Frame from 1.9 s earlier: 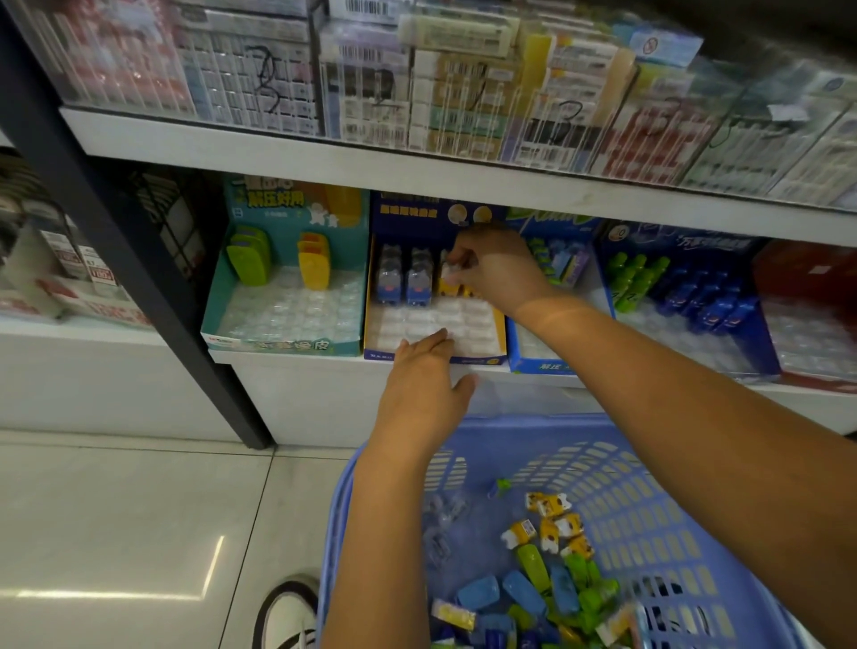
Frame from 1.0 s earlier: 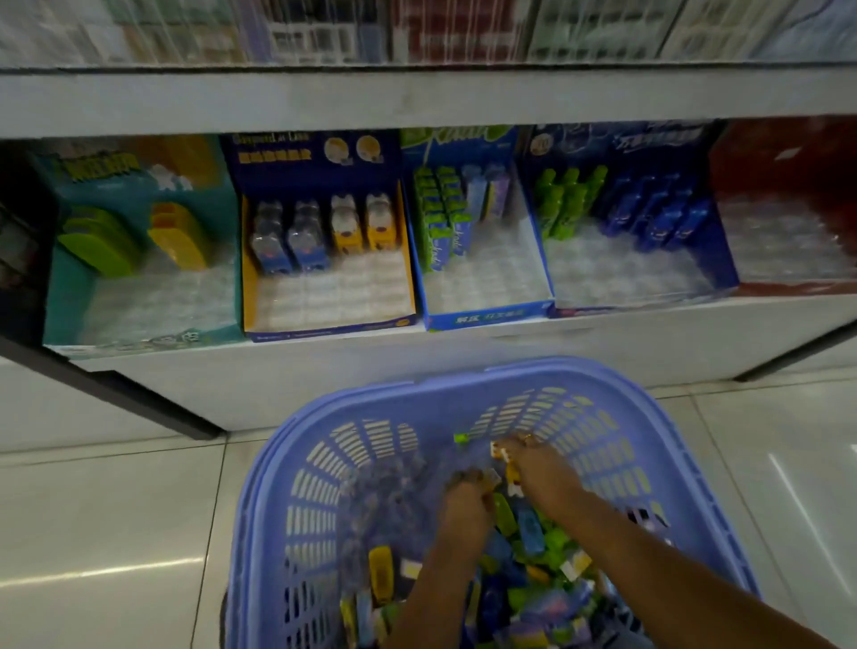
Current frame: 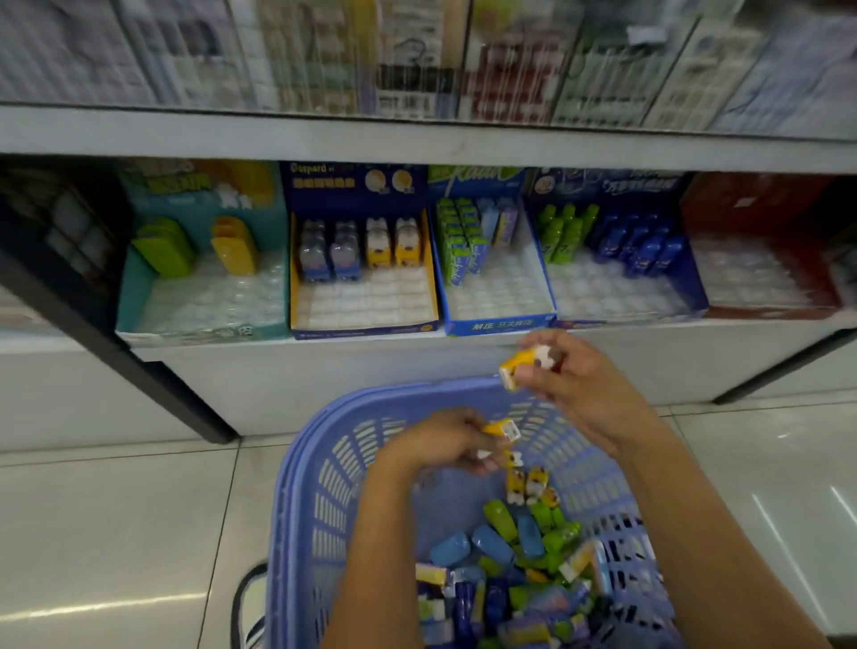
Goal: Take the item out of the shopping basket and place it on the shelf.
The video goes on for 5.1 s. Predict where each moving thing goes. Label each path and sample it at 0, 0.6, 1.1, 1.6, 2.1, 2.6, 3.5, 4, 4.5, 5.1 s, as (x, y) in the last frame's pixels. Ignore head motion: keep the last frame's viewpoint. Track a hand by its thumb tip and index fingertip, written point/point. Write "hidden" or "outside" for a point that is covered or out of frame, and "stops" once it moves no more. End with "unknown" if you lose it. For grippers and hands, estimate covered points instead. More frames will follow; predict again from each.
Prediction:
yellow and white cartoon eraser: (526, 364) (397, 255) (405, 255) stops
yellow and white cartoon eraser: (501, 431) (357, 326) (351, 308) (354, 301) (364, 284) (375, 257) stops
yellow and white cartoon eraser: (510, 459) (510, 459) (510, 459) (510, 459) (510, 459) (510, 459) (510, 459) (510, 459) (501, 480) (488, 334)
yellow and white cartoon eraser: (516, 487) (516, 487) (516, 487) (516, 487) (516, 487) (516, 487) (516, 487) hidden hidden (466, 424)
left hand: (507, 440)/(498, 443) (376, 326)/(372, 324) (368, 324)/(368, 311) (368, 316)/(365, 299) (369, 297)/(355, 286) (415, 330)/(394, 298) (478, 428)/(472, 445) (485, 486)/(487, 473) (456, 491)/(459, 470) (479, 404)/(479, 408)
right hand: (515, 374)/(515, 349) (404, 248)/(406, 232) (413, 253)/(410, 235) (413, 258)/(413, 241) (351, 277)/(367, 262) (385, 254)/(378, 236) (509, 444)/(509, 433) (497, 484)/(504, 469) (494, 495)/(508, 458) (496, 335)/(498, 311)

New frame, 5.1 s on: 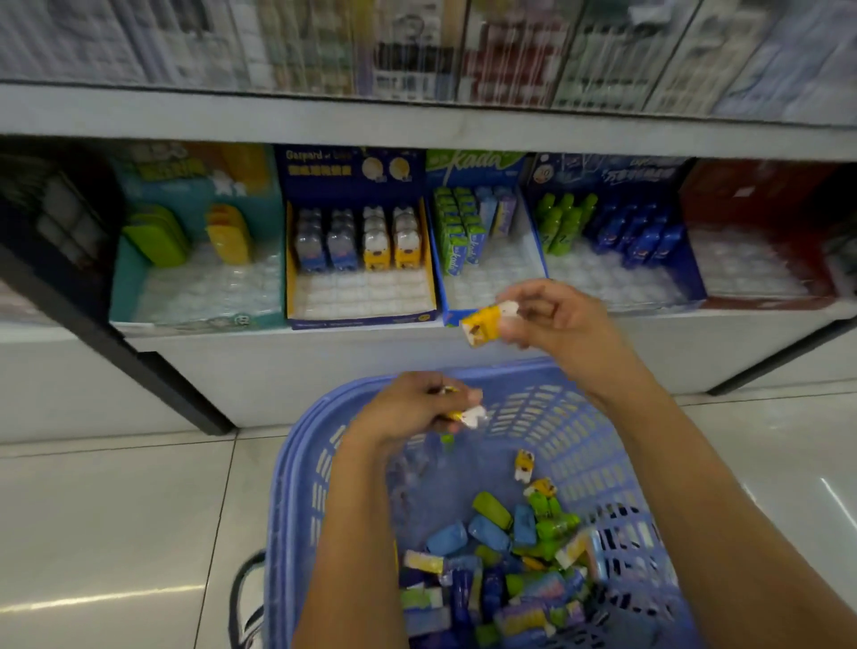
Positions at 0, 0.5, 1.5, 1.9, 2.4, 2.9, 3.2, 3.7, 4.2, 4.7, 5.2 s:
yellow and white cartoon eraser: (487, 322) (403, 260) stops
yellow and white cartoon eraser: (465, 413) (354, 335) (375, 255) stops
yellow and white cartoon eraser: (524, 466) (524, 466) (524, 466) (524, 466) (524, 466) (524, 466) (526, 475) (517, 452) (469, 267) (407, 275) (411, 276)
yellow and white cartoon eraser: (541, 488) (541, 488) (541, 488) (541, 488) (541, 488) hidden hidden hidden (407, 337) (363, 317) (372, 312)
left hand: (478, 393)/(478, 397) (329, 299)/(346, 305) (393, 321)/(377, 292) (391, 320)/(375, 292) (468, 405)/(463, 424) (496, 522)/(490, 490) (491, 500)/(486, 487) (510, 441)/(508, 450) (404, 310)/(416, 325) (375, 325)/(363, 301) (380, 318)/(366, 298)
right hand: (496, 324)/(497, 300) (409, 254)/(404, 238) (380, 248)/(377, 235) (373, 251)/(370, 240) (517, 435)/(510, 428) (516, 463)/(511, 457) (535, 482)/(530, 481) (507, 475)/(510, 461) (459, 265)/(469, 245) (410, 280)/(402, 259) (423, 276)/(419, 237)

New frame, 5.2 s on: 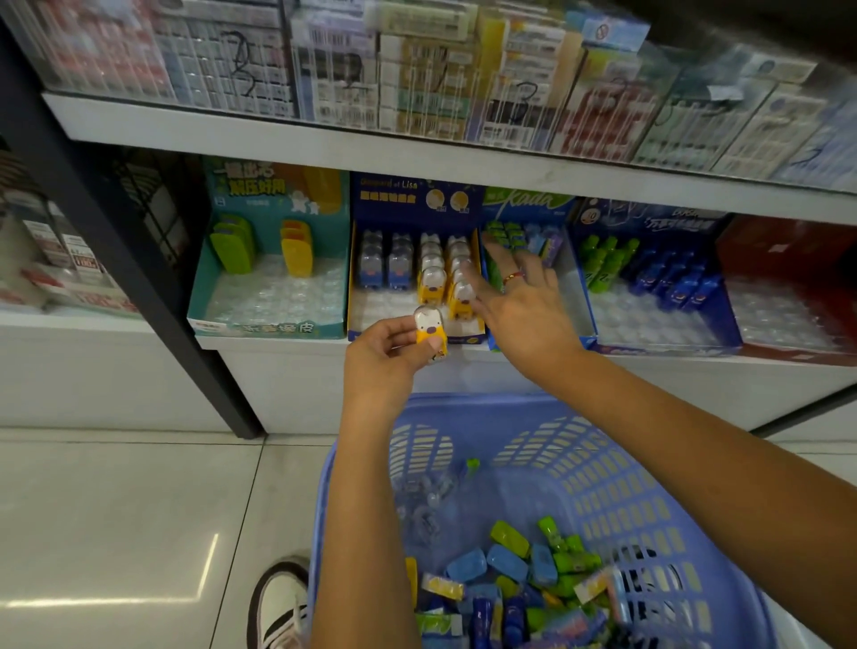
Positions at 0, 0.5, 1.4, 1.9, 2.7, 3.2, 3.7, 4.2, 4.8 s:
yellow and white cartoon eraser: (430, 331) (437, 284) (433, 300) stops
blue and gray cartoon eraser: hidden hidden hidden hidden (523, 424) (410, 270) (373, 279) stops
blue Pepsi bottle-shaped eraser: hidden hidden hidden hidden (474, 453) (383, 371) (337, 353) (360, 333) (573, 314)
left hand: (436, 337)/(425, 318) (434, 332)/(419, 300) (480, 471)/(473, 480) (493, 625)/(472, 600) (508, 412)/(510, 428) (376, 331)/(386, 317) (321, 322)/(325, 298) (336, 305)/(338, 282) (576, 298)/(596, 275)
right hand: (475, 301)/(473, 265) (444, 283)/(445, 264) (511, 506)/(504, 487) (533, 597)/(521, 587) (535, 431)/(526, 414) (418, 269)/(419, 249) (372, 271)/(368, 261) (376, 270)/(374, 255) (602, 317)/(584, 316)

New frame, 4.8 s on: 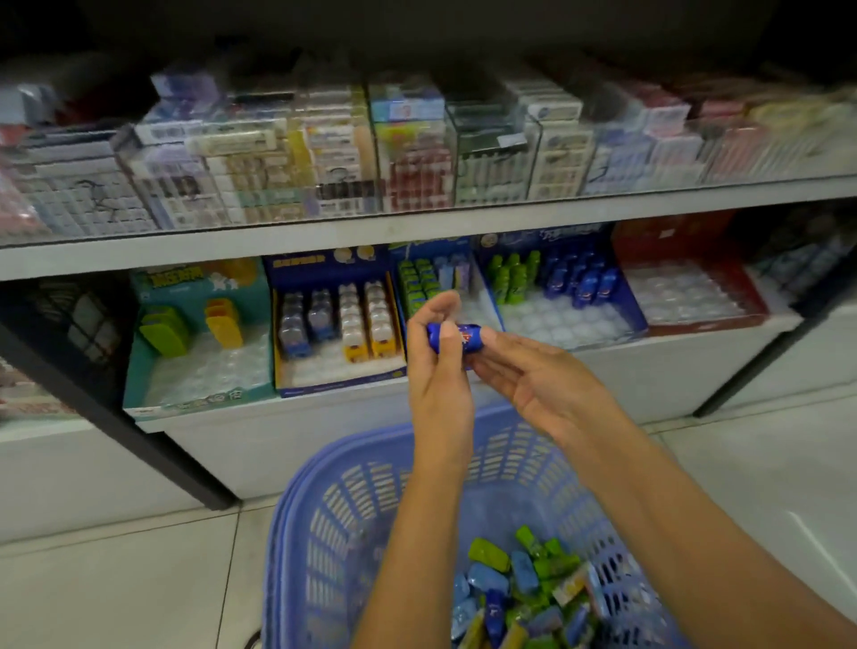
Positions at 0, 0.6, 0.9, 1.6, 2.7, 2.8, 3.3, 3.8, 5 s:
blue Pepsi bottle-shaped eraser: (455, 337) (569, 284) (567, 285) (566, 293) stops
green bottle-shaped eraser: hidden hidden hidden (553, 537) (531, 537) (535, 533) (513, 446) (463, 413) (541, 279)
green bottle-shaped eraser: hidden hidden hidden hidden (499, 555) (503, 558) (477, 432) (418, 395) (458, 385)
left hand: (451, 324)/(462, 301) (568, 381)/(553, 329) (565, 381)/(553, 328) (531, 436)/(532, 421) (486, 558)/(485, 559) (501, 557)/(505, 562) (495, 446)/(506, 453) (443, 405)/(452, 391) (479, 384)/(487, 386)
right hand: (481, 334)/(469, 336) (574, 284)/(572, 267) (567, 283)/(560, 269) (534, 396)/(535, 384) (540, 572)/(550, 570) (528, 539)/(550, 534) (494, 404)/(493, 427) (461, 424)/(462, 400) (537, 275)/(545, 259)

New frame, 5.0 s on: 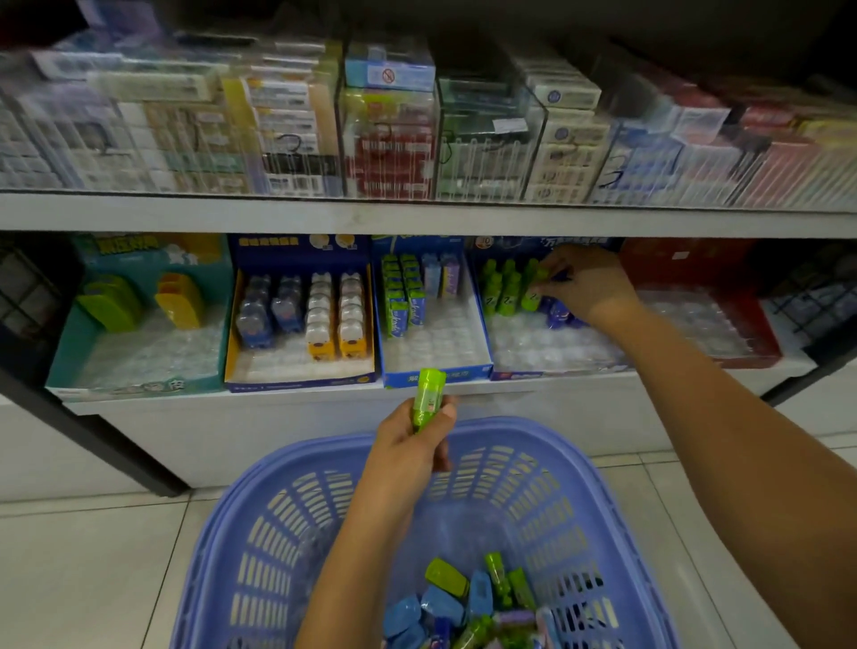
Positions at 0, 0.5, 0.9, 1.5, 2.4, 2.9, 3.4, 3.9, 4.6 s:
green bottle-shaped eraser: (428, 399) (439, 401) (455, 398) (460, 397) (512, 304) (496, 310) stops
green bottle-shaped eraser: (522, 589) (522, 589) (522, 589) (522, 589) (522, 589) (522, 589) (522, 589) (509, 573) (490, 548)
left hand: (448, 403)/(457, 407) (428, 395)/(467, 402) (449, 394)/(464, 416) (474, 407)/(481, 393) (458, 405)/(446, 349) (457, 407)/(444, 348) (442, 546)/(449, 543) (439, 644)/(450, 612) (466, 568)/(466, 587)
right hand: (531, 286)/(542, 269) (525, 296)/(535, 278) (515, 330)/(510, 308) (461, 435)/(461, 377) (510, 296)/(522, 289) (487, 306)/(504, 301) (474, 495)/(482, 485) (492, 589)/(484, 528) (468, 557)/(499, 576)

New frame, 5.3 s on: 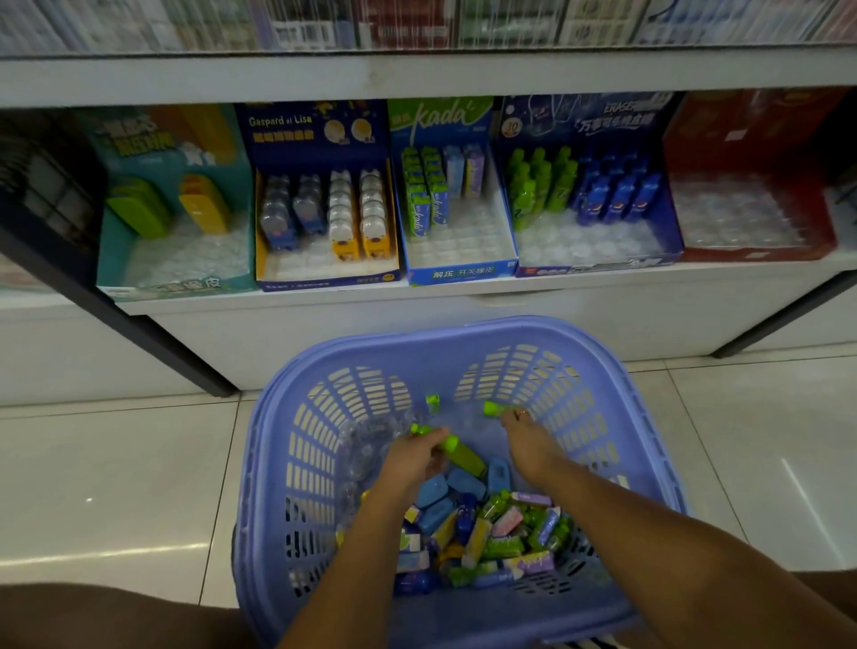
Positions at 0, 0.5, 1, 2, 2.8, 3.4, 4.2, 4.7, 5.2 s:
green bottle-shaped eraser: (499, 411) (488, 427) (488, 366) (546, 204) stops
green bottle-shaped eraser: (435, 438) (417, 435) (443, 398) (483, 322) (496, 293) (571, 203) stops
left hand: (447, 435)/(439, 448) (440, 420)/(434, 437) (473, 378)/(480, 383) (476, 302)/(505, 304) (510, 301)/(494, 275) (502, 287)/(490, 250) (488, 298)/(477, 248) (470, 494)/(473, 493) (468, 537)/(468, 521)
right hand: (516, 434)/(507, 415) (501, 433)/(504, 428) (497, 382)/(485, 347) (539, 196)/(556, 182) (493, 279)/(498, 263) (572, 197)/(585, 184) (568, 198)/(581, 180) (494, 469)/(480, 445) (499, 556)/(495, 524)

